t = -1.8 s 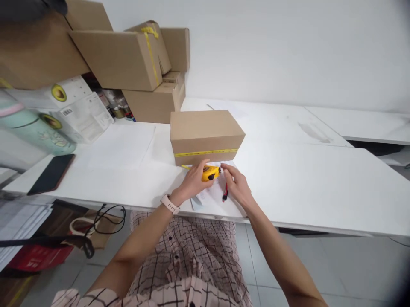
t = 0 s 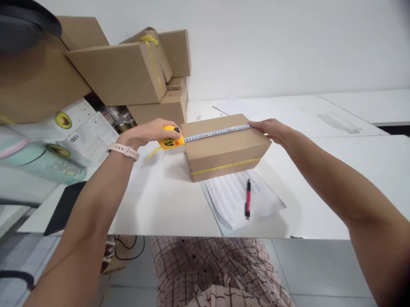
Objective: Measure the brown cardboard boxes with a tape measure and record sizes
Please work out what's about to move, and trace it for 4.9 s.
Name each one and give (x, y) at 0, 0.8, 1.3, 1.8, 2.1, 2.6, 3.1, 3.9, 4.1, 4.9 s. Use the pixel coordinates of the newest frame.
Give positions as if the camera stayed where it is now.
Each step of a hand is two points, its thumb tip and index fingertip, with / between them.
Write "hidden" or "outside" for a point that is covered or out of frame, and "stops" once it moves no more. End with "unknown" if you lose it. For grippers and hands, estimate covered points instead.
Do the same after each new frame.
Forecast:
brown cardboard box with yellow tape: (224, 148) (224, 148) (224, 148) (224, 148) (227, 152) (227, 136) (222, 126) (219, 129) (218, 129) (221, 151)
yellow tape measure: (171, 138) (251, 214) (263, 208) (242, 222) (196, 193) (184, 145) (242, 203) (243, 209) (244, 209) (236, 223)
left hand: (180, 138)/(182, 138) (269, 219)/(256, 195) (281, 200)/(271, 195) (256, 223)/(232, 194) (206, 195)/(189, 179) (194, 136)/(184, 135) (255, 202)/(239, 185) (261, 213)/(243, 195) (261, 213)/(243, 194) (251, 243)/(238, 210)
right hand: (247, 124)/(252, 127) (216, 111)/(223, 117) (219, 116)/(221, 121) (249, 86)/(237, 98) (282, 120)/(257, 125) (246, 108)/(248, 113) (240, 88)/(236, 108) (225, 94)/(232, 109) (224, 94)/(232, 108) (240, 135)/(243, 135)

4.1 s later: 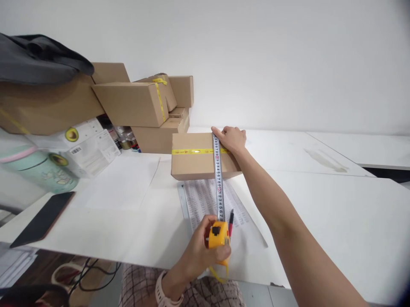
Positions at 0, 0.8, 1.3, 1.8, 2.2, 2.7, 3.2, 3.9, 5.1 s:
brown cardboard box with yellow tape: (205, 156) (204, 177) (203, 167) stops
yellow tape measure: (218, 240) (209, 257) (208, 261) (209, 252) (202, 219) (203, 212) (200, 215) stops
red and black pen: (231, 225) (231, 225) (231, 225) (231, 225) (230, 231) (233, 233) (240, 245) (243, 242) (242, 242)
left hand: (230, 248)/(220, 223) (219, 283)/(214, 241) (220, 290)/(217, 246) (218, 275)/(205, 221) (211, 234)/(198, 200) (203, 234)/(209, 215) (219, 278)/(221, 256) (218, 277)/(223, 261) (218, 274)/(220, 259)
right hand: (212, 128)/(220, 139) (222, 164)/(226, 164) (233, 128)/(228, 131) (214, 219)/(214, 211) (223, 221)/(227, 212) (238, 232)/(233, 223) (216, 235)/(216, 241) (216, 237)/(226, 247) (216, 237)/(225, 246)

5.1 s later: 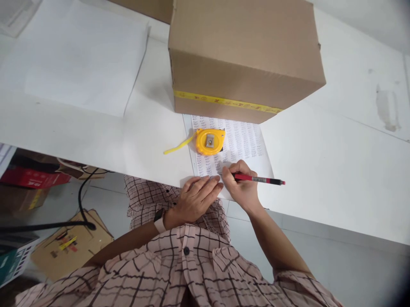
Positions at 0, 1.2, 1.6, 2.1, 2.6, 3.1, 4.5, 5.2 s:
yellow tape measure: (209, 142) (209, 142) (209, 142) (209, 142) (209, 142) (209, 142) (226, 108) outside
red and black pen: (255, 178) (257, 178) (258, 177) (259, 177) (259, 177) (258, 177) (256, 165) (256, 165)
left hand: (217, 194)/(221, 185) (216, 194)/(221, 185) (217, 194)/(222, 186) (217, 195)/(222, 186) (217, 194)/(222, 186) (218, 194)/(221, 185) (249, 109)/(240, 33) outside
right hand: (224, 168)/(233, 178) (226, 167)/(235, 177) (228, 165)/(236, 176) (227, 166)/(235, 177) (228, 166)/(235, 176) (228, 166)/(236, 176) (372, 63)/(333, 89) (307, 29)/(291, 47)

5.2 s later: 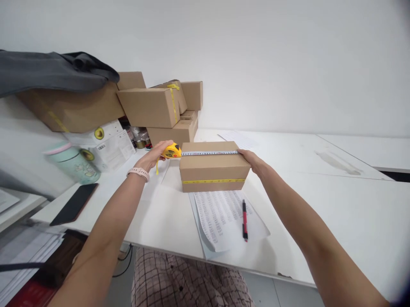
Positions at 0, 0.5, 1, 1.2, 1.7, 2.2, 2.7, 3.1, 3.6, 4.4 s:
brown cardboard box with yellow tape: (213, 166) (213, 166) (213, 166) (213, 166) (213, 166) (215, 165) (214, 151) (212, 151) (211, 151) (208, 169)
yellow tape measure: (171, 152) (171, 151) (232, 220) (229, 212) (223, 208) (182, 184) (195, 178) (219, 218) (226, 224) (210, 245)
right hand: (236, 149)/(235, 154) (238, 147)/(243, 153) unknown

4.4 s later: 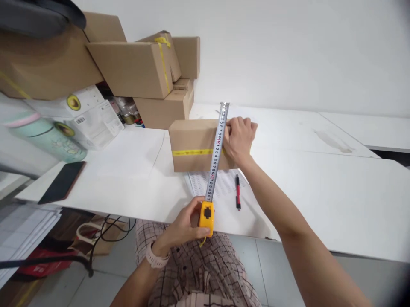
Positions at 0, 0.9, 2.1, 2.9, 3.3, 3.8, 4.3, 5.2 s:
yellow tape measure: (206, 218) (210, 218) (214, 184) stops
red and black pen: (238, 192) (238, 192) (253, 202) (231, 214) (236, 211) stops
left hand: (212, 231)/(209, 204) (211, 231)/(206, 197) (210, 231)/(211, 222) stops
right hand: (225, 123)/(224, 127) (218, 190)/(224, 201) (245, 199)/(246, 194) (213, 215)/(219, 212) (216, 213)/(221, 216) stops

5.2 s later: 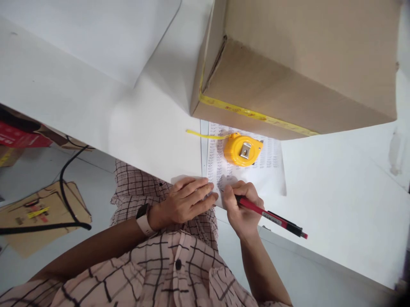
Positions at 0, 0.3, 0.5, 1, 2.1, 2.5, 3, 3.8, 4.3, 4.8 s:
red and black pen: (265, 214) (265, 213) (274, 210) (270, 210) (268, 208) (268, 209) (269, 210) (270, 209) (279, 214) (264, 174)
left hand: (210, 202)/(215, 197) (210, 202)/(215, 197) (211, 203)/(215, 197) (214, 204)/(216, 198) (216, 206)/(216, 199) (216, 206)/(216, 200) (216, 206)/(215, 199) (216, 206)/(216, 200) (216, 206)/(215, 199) (222, 203)/(227, 199)
right hand: (227, 187)/(233, 200) (226, 187)/(233, 200) (231, 187)/(238, 197) (231, 186)/(238, 199) (230, 186)/(237, 200) (229, 187)/(238, 200) (231, 187)/(239, 201) (232, 186)/(239, 200) (244, 186)/(249, 200) (278, 164)/(271, 157)

